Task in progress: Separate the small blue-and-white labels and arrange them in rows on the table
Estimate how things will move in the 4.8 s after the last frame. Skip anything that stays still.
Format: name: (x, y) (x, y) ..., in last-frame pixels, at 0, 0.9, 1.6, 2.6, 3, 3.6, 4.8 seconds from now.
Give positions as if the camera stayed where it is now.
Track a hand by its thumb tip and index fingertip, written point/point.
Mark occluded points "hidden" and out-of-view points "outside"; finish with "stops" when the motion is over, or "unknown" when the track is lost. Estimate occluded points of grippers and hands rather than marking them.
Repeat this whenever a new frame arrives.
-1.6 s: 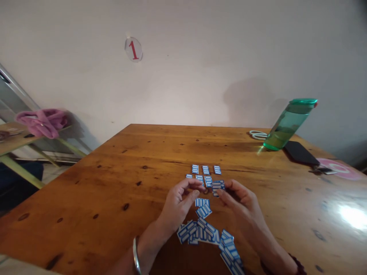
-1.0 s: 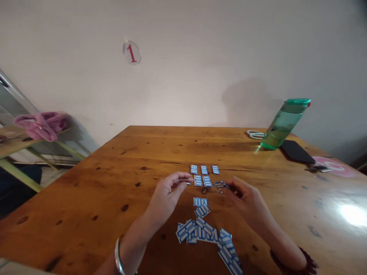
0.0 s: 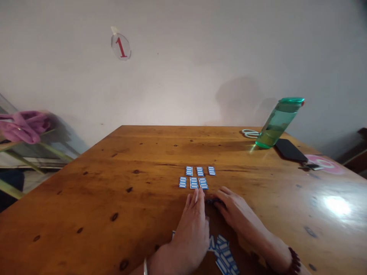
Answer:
small stack of blue-and-white labels: (210, 201) (210, 200) (212, 198) (208, 203) (207, 209) (217, 182) (214, 182)
left hand: (202, 221)/(204, 192) (207, 227)/(204, 195) (203, 213)/(202, 188) (205, 201)/(204, 205) (203, 204)/(206, 207) (187, 185)/(190, 182) (178, 179)/(181, 179)
right hand: (217, 201)/(211, 203) (217, 200)/(212, 205) (217, 199)/(213, 204) (209, 202)/(211, 207) (211, 205)/(212, 211) (217, 179)/(223, 185) (219, 181)/(220, 188)

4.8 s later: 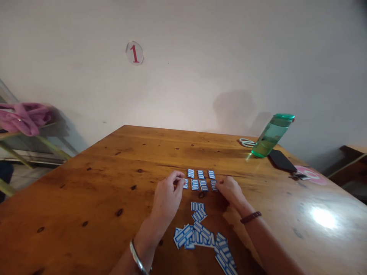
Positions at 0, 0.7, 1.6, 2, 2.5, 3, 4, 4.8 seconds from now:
left hand: (183, 179)/(185, 179) (184, 180)/(186, 181) (188, 207)/(193, 212) (184, 230)/(187, 222) (196, 269)/(206, 240) (187, 208)/(192, 201) (195, 210)/(196, 211) (197, 208)/(200, 211)
right hand: (218, 185)/(219, 192) (222, 181)/(223, 183) (220, 225)/(223, 235) (218, 226)/(220, 237) (216, 204)/(213, 212) (211, 206)/(201, 208) (217, 196)/(210, 197) (219, 195)/(212, 196)

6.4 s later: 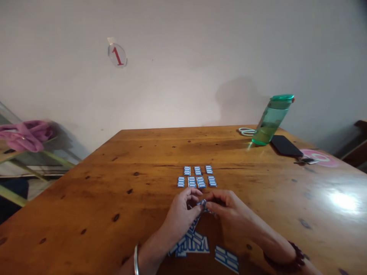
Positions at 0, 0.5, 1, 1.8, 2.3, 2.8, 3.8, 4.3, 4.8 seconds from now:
bunch of blue-and-white label strips: (204, 205) (203, 196) (196, 198) (205, 202) (207, 193) (202, 192) (205, 198) stops
left hand: (205, 206)/(203, 196) (203, 195)/(202, 200) (198, 191)/(194, 191) (203, 206)/(201, 196) (208, 199)/(209, 189) (202, 192)/(206, 196) (206, 196)/(210, 197) (207, 195)/(211, 199) (208, 196)/(210, 201)
right hand: (204, 202)/(206, 211) (204, 196)/(206, 203) (203, 197)/(206, 203) (207, 194)/(210, 199) (211, 187)/(213, 191) (206, 191)/(208, 196) (206, 194)/(211, 199) stops

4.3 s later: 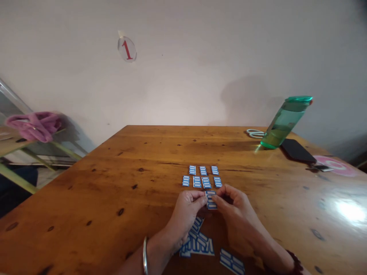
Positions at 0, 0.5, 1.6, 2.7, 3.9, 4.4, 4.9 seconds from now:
bunch of blue-and-white label strips: (211, 200) (211, 201) (187, 182) (185, 181) (184, 180) (182, 178) (181, 179)
loose pile of blue-and-white labels: (197, 241) (197, 241) (197, 241) (194, 239) (194, 231) stops
left hand: (214, 197)/(217, 201) (215, 197)/(216, 202) (188, 180)/(188, 179) (187, 179)/(188, 178) (184, 179)/(185, 177) stops
right hand: (212, 195)/(217, 201) (212, 196)/(218, 203) (210, 210)/(192, 210) (208, 212)/(206, 212) (201, 222)/(204, 232) (198, 214)/(195, 220) (191, 207)/(189, 213)

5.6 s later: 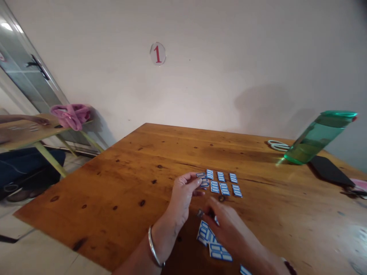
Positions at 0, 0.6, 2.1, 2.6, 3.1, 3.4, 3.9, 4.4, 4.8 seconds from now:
bunch of blue-and-white label strips: (202, 180) (218, 199) (225, 207) (224, 208) (222, 206) (223, 206) (218, 198) (210, 188) (210, 188)
blue-and-white label strip: (202, 215) (225, 200) hidden hidden hidden hidden hidden hidden hidden
left hand: (205, 180)/(204, 178) (222, 200)/(224, 199) (226, 208)/(220, 202) (224, 209)/(221, 204) (227, 207)/(221, 204) (229, 204)/(221, 205) (221, 196)/(217, 196) (213, 188)/(208, 188) (212, 188)/(208, 188)
right hand: (208, 214)/(204, 216) (220, 199)/(221, 194) (228, 202)/(226, 206) (228, 201)/(223, 207) (222, 202)/(224, 206) (224, 200)/(226, 205) (226, 202)/(224, 206) (226, 228)/(220, 226) (226, 230)/(217, 224)

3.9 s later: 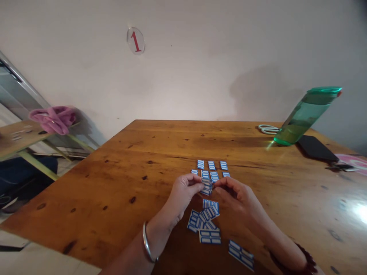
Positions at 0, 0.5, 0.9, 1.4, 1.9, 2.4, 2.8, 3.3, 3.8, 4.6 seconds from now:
bunch of blue-and-white label strips: (206, 186) (198, 179) stops
loose pile of blue-and-white labels: (204, 218) (206, 221) (207, 220) (209, 223) (214, 220) (213, 225) (215, 225) (221, 224) stops
left hand: (209, 185)/(205, 186) (201, 178)/(196, 178) stops
right hand: (215, 190)/(213, 193) (217, 214)/(212, 213) (217, 215)/(208, 211) (219, 218)/(222, 226) (224, 200)/(224, 207) (228, 221)/(222, 221) (222, 222)/(211, 217) (227, 200)/(228, 207) (234, 206)/(223, 203) (226, 207)/(226, 212)

